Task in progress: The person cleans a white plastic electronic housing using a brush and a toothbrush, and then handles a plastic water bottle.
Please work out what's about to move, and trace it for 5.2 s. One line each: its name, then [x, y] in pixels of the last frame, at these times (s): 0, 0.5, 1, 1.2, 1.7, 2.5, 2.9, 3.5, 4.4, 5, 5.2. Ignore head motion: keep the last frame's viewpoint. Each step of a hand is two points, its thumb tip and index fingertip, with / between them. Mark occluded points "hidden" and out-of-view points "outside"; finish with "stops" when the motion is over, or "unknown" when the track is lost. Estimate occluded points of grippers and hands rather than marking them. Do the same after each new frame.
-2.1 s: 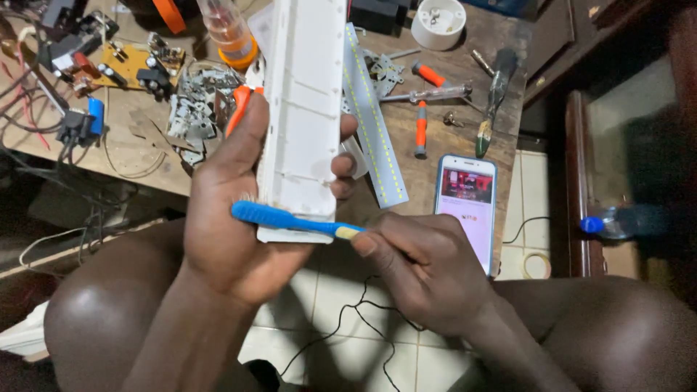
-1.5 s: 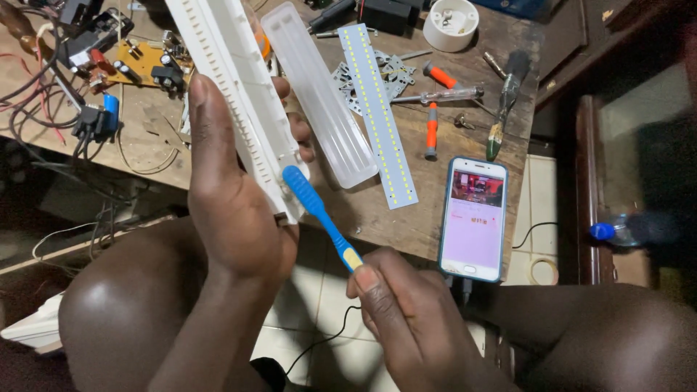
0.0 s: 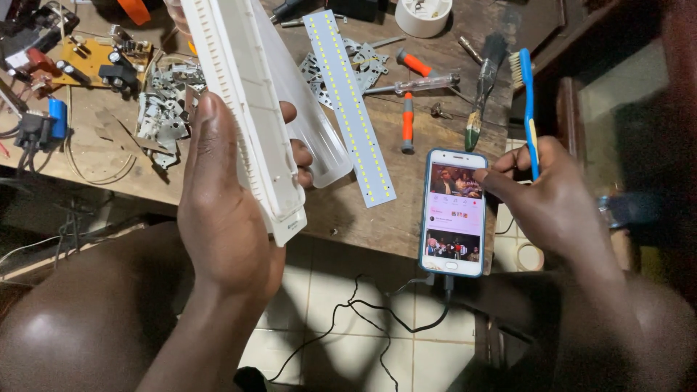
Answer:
white plastic lamp housing: [236, 87] [249, 90] [251, 92] [253, 92] [252, 91] [212, 87] [223, 93] [141, 78] [228, 92] [241, 94] [240, 95]
blue toothbrush: [530, 120] [523, 123] [528, 122] [528, 121] [540, 115] [291, 212] [286, 218] [302, 263] [536, 122] stops
left hand: [204, 105]/[254, 83] [212, 109]/[264, 88] [214, 110]/[265, 87] [215, 108]/[265, 87] [225, 105]/[276, 82] [143, 105]/[263, 100] [123, 101]/[258, 81] [23, 82]/[198, 54] [153, 83]/[254, 63] [171, 89]/[261, 64] [172, 90]/[260, 65]
right hand: [486, 172]/[505, 172] [476, 177]/[499, 172] [484, 168]/[503, 173] [484, 172]/[502, 172] [498, 155]/[523, 175] [327, 281]/[307, 225] [322, 283]/[302, 227] [348, 297]/[325, 249] [482, 171]/[528, 172] [483, 176]/[520, 175] [481, 177]/[519, 176]

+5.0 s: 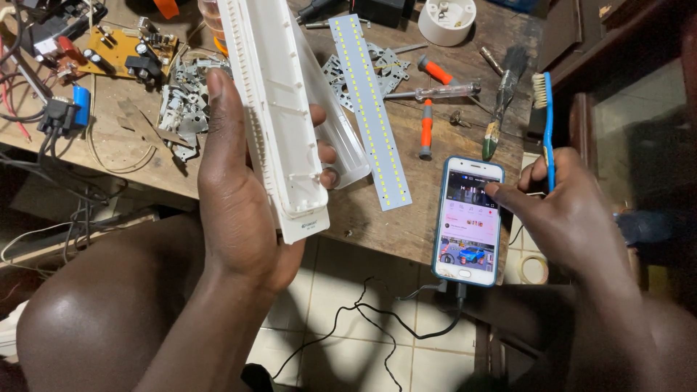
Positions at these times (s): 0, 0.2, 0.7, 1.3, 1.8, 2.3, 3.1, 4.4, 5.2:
white plastic lamp housing: [270, 94] [270, 94] [273, 93] [278, 94] [287, 93] [291, 91] [297, 92] [289, 103] [291, 99]
blue toothbrush: [548, 137] [547, 137] [550, 137] [549, 138] [547, 139] [546, 137] [543, 140] [544, 141] [525, 124]
left hand: [209, 85]/[289, 65] [209, 86]/[288, 66] [220, 87]/[271, 65] [264, 94]/[292, 82] [285, 100]/[309, 85] [297, 106]/[313, 82] [303, 108]/[314, 76] [268, 94]/[321, 94] [282, 98]/[321, 99]
right hand: [495, 187]/[532, 188] [493, 187]/[531, 189] [499, 178]/[534, 185] [501, 176]/[531, 185] [502, 177]/[531, 186] [501, 177]/[532, 187] [501, 177]/[531, 188] [503, 174]/[535, 187] [533, 147]/[534, 120]

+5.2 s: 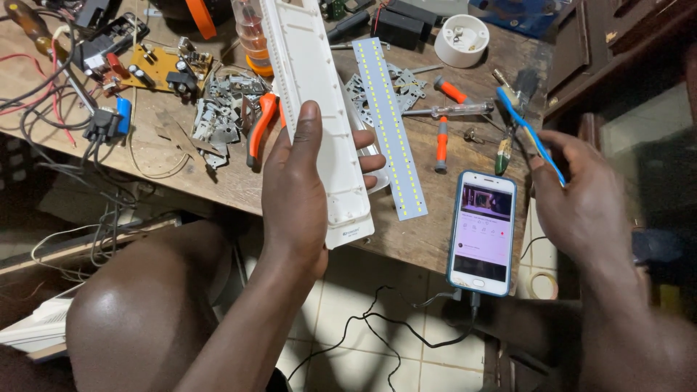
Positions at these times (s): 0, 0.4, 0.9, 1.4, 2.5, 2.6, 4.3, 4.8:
white plastic lamp housing: [316, 109] [324, 108] [334, 115] [365, 119] [384, 124] [383, 124] [360, 124] [360, 124]
blue toothbrush: [531, 137] [527, 116] [542, 122] stops
left hand: [309, 108]/[341, 111] [330, 116]/[344, 111] [341, 135]/[348, 119] [387, 161]/[382, 143] [386, 173]/[368, 163] [386, 178]/[367, 155] [414, 169]/[402, 155] [489, 249]/[486, 173]
right hand: [539, 160]/[540, 134] [525, 152]/[527, 130] [541, 161]/[538, 147] [419, 245]/[442, 179] [399, 231]/[405, 190] [397, 242]/[397, 197] [625, 213]/[626, 217] unknown

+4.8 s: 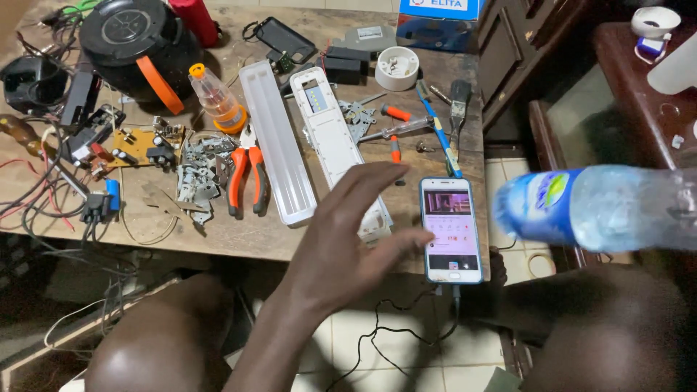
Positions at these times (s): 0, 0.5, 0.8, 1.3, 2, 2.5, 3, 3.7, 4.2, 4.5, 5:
clear plastic water bottle: hidden [479, 152] [269, 315] [280, 302] [279, 295] [283, 299] [290, 295] [300, 291] [468, 73] [481, 59] [458, 72]
blue bottle cap: hidden outside [285, 204] [277, 209] [264, 218] [267, 230] [273, 220] [326, 234] [359, 243] [423, 329] hidden
left hand: [423, 238]/[408, 173] [417, 262]/[405, 207] [168, 230]/[269, 166] [271, 203]/[307, 177] [272, 210]/[301, 181] [263, 253]/[265, 211] [247, 235]/[270, 181] [213, 173]/[216, 216] [379, 218]/[379, 236] [441, 314]/[438, 312] [444, 330]/[425, 339]

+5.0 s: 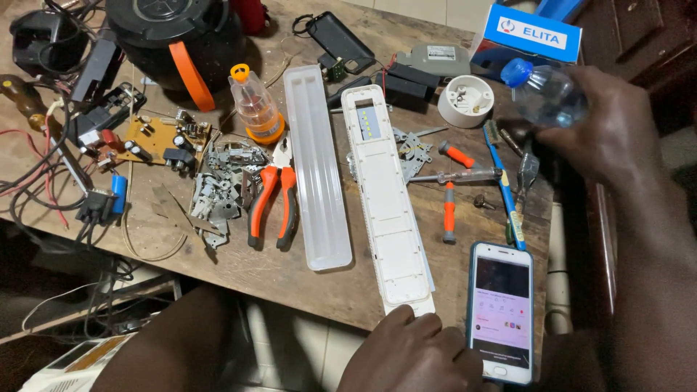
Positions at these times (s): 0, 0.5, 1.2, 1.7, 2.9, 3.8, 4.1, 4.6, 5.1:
clear plastic water bottle: [553, 98] [547, 97] [544, 97] [541, 96] stops
blue bottle cap: hidden hidden hidden hidden hidden hidden [446, 336] [448, 329] [442, 321]
left hand: [474, 366]/[451, 371] [471, 371]/[457, 365] [471, 373]/[456, 372] [468, 374]/[453, 375] [469, 373]/[453, 376] [503, 359]/[462, 349] [500, 349]/[454, 341] [487, 337]/[460, 336] [479, 332]/[471, 319]
right hand: [541, 133]/[559, 70] [546, 133]/[561, 69] [542, 131]/[554, 67] [540, 127]/[553, 66] [537, 128]/[547, 64] [533, 127]/[545, 62] [523, 124]/[541, 65] [529, 123]/[543, 64] [530, 124]/[548, 62]

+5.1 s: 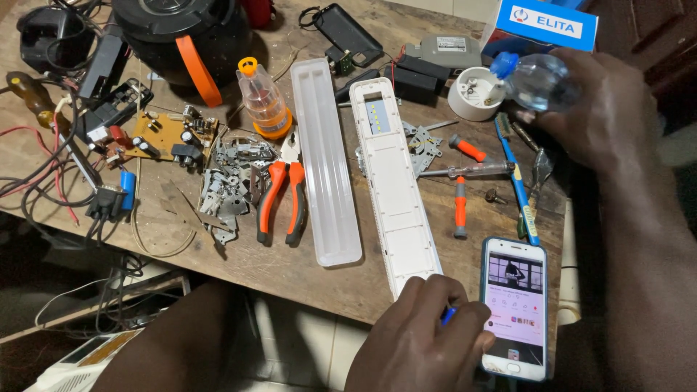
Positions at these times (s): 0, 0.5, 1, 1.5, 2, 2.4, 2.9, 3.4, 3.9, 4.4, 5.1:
clear plastic water bottle: [547, 84] [635, 99] [400, 264] [351, 278] [320, 356] [287, 315] [291, 315] [308, 347] [331, 388] [680, 230] [645, 262]
blue bottle cap: [448, 316] [388, 201] [345, 205] [302, 234] [275, 269] [211, 284] [249, 269] outside [290, 361] outside [681, 233]
left hand: [485, 327]/[477, 315] [395, 227]/[387, 169] [345, 235]/[356, 181] [299, 243]/[308, 197] [239, 265]/[256, 244] [274, 270]/[324, 213] [327, 275]/[333, 226] outside [374, 377]/[387, 358] [225, 293]/[302, 187] [201, 212]/[369, 189]
right hand: [537, 117]/[555, 53] [557, 122]/[632, 60] [381, 302]/[397, 221] [330, 314]/[355, 234] outside/[299, 349] [271, 371]/[275, 270] [256, 369]/[303, 275] outside/[280, 329] outside/[321, 380] [636, 223]/outside [618, 264]/[650, 246]

